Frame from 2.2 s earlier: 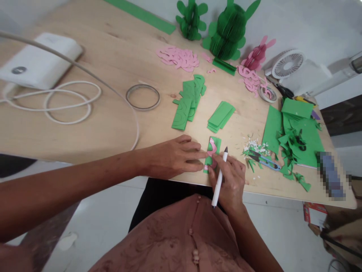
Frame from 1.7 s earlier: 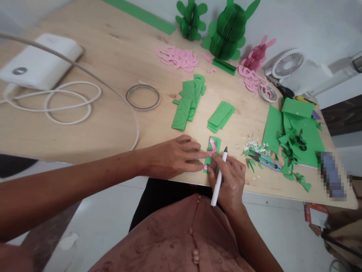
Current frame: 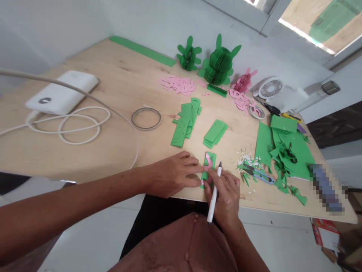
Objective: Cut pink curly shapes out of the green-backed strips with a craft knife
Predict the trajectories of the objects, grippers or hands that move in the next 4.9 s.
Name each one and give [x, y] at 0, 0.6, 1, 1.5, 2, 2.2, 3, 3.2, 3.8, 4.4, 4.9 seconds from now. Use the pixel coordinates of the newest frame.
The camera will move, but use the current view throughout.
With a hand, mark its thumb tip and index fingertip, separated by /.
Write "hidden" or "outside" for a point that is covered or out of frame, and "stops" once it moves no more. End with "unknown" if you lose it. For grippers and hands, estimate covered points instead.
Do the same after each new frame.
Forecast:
white pen with dark tip: [214, 193] [214, 194] [215, 193] [214, 193] [215, 193] [215, 193] [214, 193] [214, 194] [215, 193] [215, 193] [243, 176]
left hand: [187, 182]/[199, 185] [201, 176]/[212, 168] [204, 175]/[212, 166] [204, 175]/[210, 167] [204, 176]/[210, 167] [204, 175]/[210, 167] [204, 174]/[210, 167] [204, 174]/[210, 167] [200, 172]/[209, 168] [199, 172]/[207, 170] [198, 172]/[202, 172]
right hand: [209, 180]/[207, 171] [209, 180]/[207, 171] [209, 180]/[207, 172] [210, 180]/[207, 172] [209, 180]/[207, 172] [209, 180]/[208, 172] [209, 180]/[207, 172] [209, 181]/[207, 173] [210, 181]/[207, 172] [208, 180]/[207, 171] [234, 163]/[223, 156]

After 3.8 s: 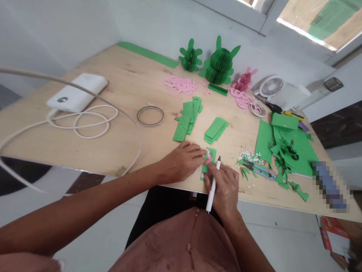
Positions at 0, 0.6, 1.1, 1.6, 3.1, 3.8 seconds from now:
white pen with dark tip: [214, 185] [214, 185] [240, 168] [230, 151] stops
left hand: [200, 166]/[208, 162] [199, 165]/[206, 164] [198, 166]/[202, 166] stops
right hand: [209, 174]/[207, 165] [208, 173]/[206, 165] [232, 155]/[222, 150] [213, 145]/[214, 147] [210, 147]/[210, 149] [212, 148]/[211, 150]

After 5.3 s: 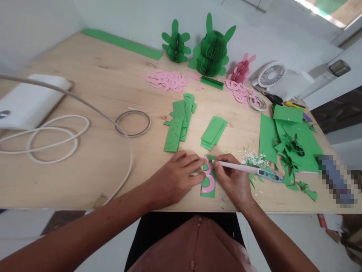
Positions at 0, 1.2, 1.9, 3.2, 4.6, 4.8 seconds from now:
white pen with dark tip: [238, 167] [237, 171] [239, 174] [240, 178] [233, 206] [232, 206]
right hand: [216, 162]/[215, 165] [216, 165]/[215, 167] [217, 168]/[216, 169] [218, 170]/[217, 171] [217, 183]/[210, 178] [218, 184]/[210, 178]

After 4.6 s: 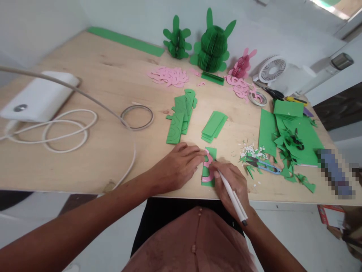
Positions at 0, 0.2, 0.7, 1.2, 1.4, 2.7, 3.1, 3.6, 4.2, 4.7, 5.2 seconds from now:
white pen with dark tip: [230, 192] [230, 192] [228, 199] stops

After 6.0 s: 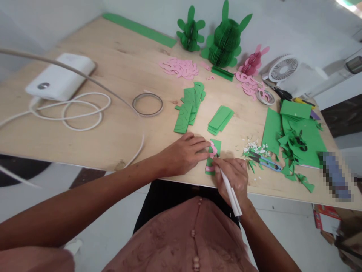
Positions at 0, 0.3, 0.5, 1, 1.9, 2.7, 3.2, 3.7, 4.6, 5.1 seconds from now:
white pen with dark tip: [228, 187] [228, 188] [228, 188] [227, 189] [211, 180] [217, 184] [216, 184] [215, 183] [222, 199] [224, 199]
right hand: [217, 166]/[211, 161] [217, 166]/[211, 161] [217, 166]/[211, 161] [217, 167]/[211, 160] [213, 166]/[210, 161] [214, 167]/[211, 160] [216, 166]/[211, 160] [217, 167]/[211, 160] [214, 175]/[206, 171] [215, 176]/[208, 172]

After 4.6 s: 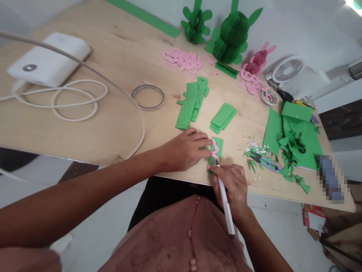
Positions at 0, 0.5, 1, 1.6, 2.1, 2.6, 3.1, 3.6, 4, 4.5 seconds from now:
left hand: [203, 155]/[210, 157] [207, 162]/[209, 158] [207, 163]/[209, 158] [207, 164]/[210, 158] [207, 164]/[210, 158] [207, 164]/[210, 158] [207, 164]/[210, 158] [207, 165]/[209, 159] stops

